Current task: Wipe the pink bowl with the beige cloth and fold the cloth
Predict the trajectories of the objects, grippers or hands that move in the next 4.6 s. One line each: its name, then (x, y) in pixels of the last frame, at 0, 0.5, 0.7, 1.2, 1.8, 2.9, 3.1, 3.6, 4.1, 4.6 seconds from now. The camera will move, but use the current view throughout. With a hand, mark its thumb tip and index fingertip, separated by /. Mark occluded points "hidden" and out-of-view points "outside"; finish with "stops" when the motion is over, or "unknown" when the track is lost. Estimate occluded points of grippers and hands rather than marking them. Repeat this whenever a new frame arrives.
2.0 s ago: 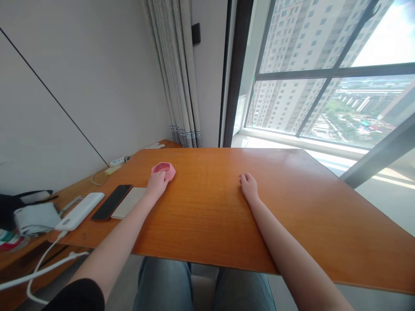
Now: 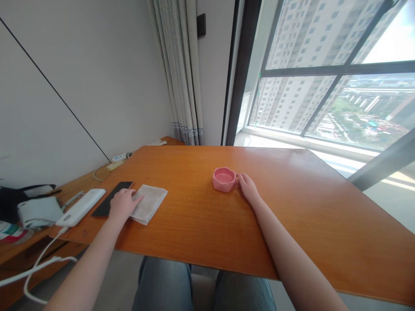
pink bowl: (224, 180) (224, 180) (224, 180) (224, 180) (222, 176) (214, 173) stops
beige cloth: (147, 203) (187, 192) (221, 175) (249, 164) (227, 178) (221, 180) (222, 178) (226, 180) (223, 181) (223, 181)
left hand: (142, 196)/(135, 192) (182, 188)/(187, 181) (211, 168)/(215, 168) (214, 169)/(213, 170) (218, 177)/(216, 173) (216, 176)/(205, 163) (216, 177)/(206, 166) (220, 180)/(209, 161) (217, 177)/(210, 164) (213, 178)/(210, 164)
right hand: (239, 174)/(235, 179) (248, 169)/(246, 172) (253, 165)/(239, 169) (251, 168)/(252, 162) (224, 187)/(224, 187) (221, 186)/(217, 187) (218, 186)/(216, 188) (220, 183)/(219, 184) (219, 184)/(218, 185) (217, 184)/(216, 186)

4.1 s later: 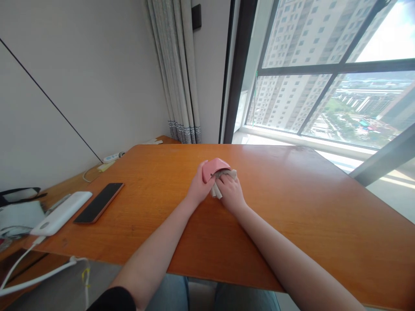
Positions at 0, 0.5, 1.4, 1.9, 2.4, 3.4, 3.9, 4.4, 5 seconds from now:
pink bowl: (215, 169) (213, 169) (213, 170) (214, 170) (213, 169) (213, 176) (215, 178) (217, 182) (220, 187)
beige cloth: (222, 181) (220, 181) (220, 180) (221, 180) (220, 181) (240, 172) (214, 183) (231, 179) (230, 177)
right hand: (217, 184)/(216, 185) (215, 184)/(214, 186) (217, 187)/(212, 185) (219, 186)/(215, 186) (218, 186)/(215, 186) (229, 182)/(229, 166) (213, 191)/(219, 168) (225, 177)/(224, 166) (228, 180)/(228, 167)

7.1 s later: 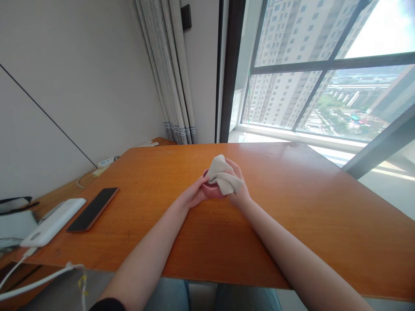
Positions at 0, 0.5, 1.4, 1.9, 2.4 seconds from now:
pink bowl: (213, 187) (201, 167) (198, 169) (210, 176) (216, 186)
beige cloth: (222, 175) (211, 177) (209, 179) (227, 172) (226, 170)
left hand: (209, 177)/(214, 169) (201, 171)/(204, 164) (195, 169)/(199, 162) (201, 170)/(205, 166) (207, 173)/(213, 172)
right hand: (221, 184)/(217, 174) (213, 190)/(204, 177) (212, 190)/(206, 177) (224, 174)/(219, 168) (228, 170)/(223, 168)

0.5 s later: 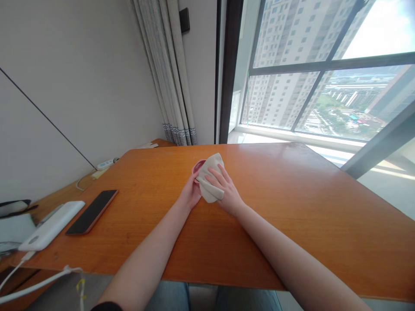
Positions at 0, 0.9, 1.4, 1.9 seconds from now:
pink bowl: (200, 168) (197, 170) (209, 178) (215, 187)
beige cloth: (210, 178) (208, 180) (226, 173) (225, 171)
left hand: (200, 172)/(203, 165) (195, 170)/(198, 164) (200, 171)/(205, 167) (206, 174)/(212, 173)
right hand: (212, 192)/(203, 178) (211, 191)/(205, 178) (223, 175)/(218, 170) (228, 172)/(222, 169)

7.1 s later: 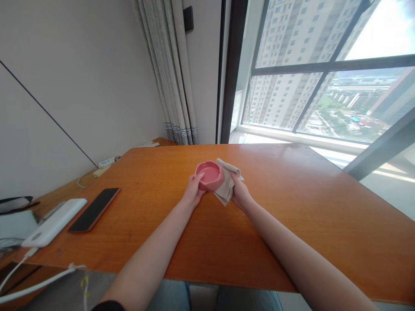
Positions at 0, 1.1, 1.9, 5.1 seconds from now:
pink bowl: (209, 175) (208, 178) (214, 180) (290, 172)
beige cloth: (227, 182) (223, 187) (227, 186) (217, 201)
left hand: (204, 173)/(203, 169) (198, 172)/(202, 169) (201, 172)/(205, 173) (207, 183)/(211, 180)
right hand: (230, 171)/(221, 172) (221, 176)/(219, 174) (225, 176)/(223, 172) (305, 171)/(299, 170)

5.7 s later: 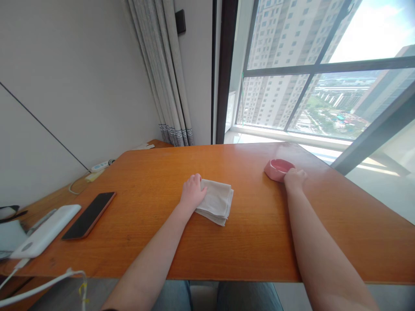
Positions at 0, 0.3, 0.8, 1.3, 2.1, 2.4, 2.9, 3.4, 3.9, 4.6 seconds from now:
beige cloth: (216, 201) (215, 202) (203, 188) (210, 182) (209, 182) (211, 183) (209, 186) (209, 186) (206, 183) (209, 186)
left hand: (207, 187)/(202, 183) (223, 219)/(223, 208) (173, 173)/(175, 170) (210, 193)/(209, 189) (198, 189)/(202, 190) (198, 193)/(201, 194) (207, 181)/(208, 175) (194, 180)/(188, 173) (185, 181)/(184, 181) (219, 196)/(223, 179)
right hand: (293, 167)/(296, 163) (235, 174)/(233, 177) (225, 187)/(222, 184) (226, 193)/(221, 189) (232, 183)/(227, 184) (231, 190)/(226, 191) (224, 176)/(224, 174) (221, 181)/(229, 170) (219, 185)/(226, 175) (228, 182)/(225, 180)

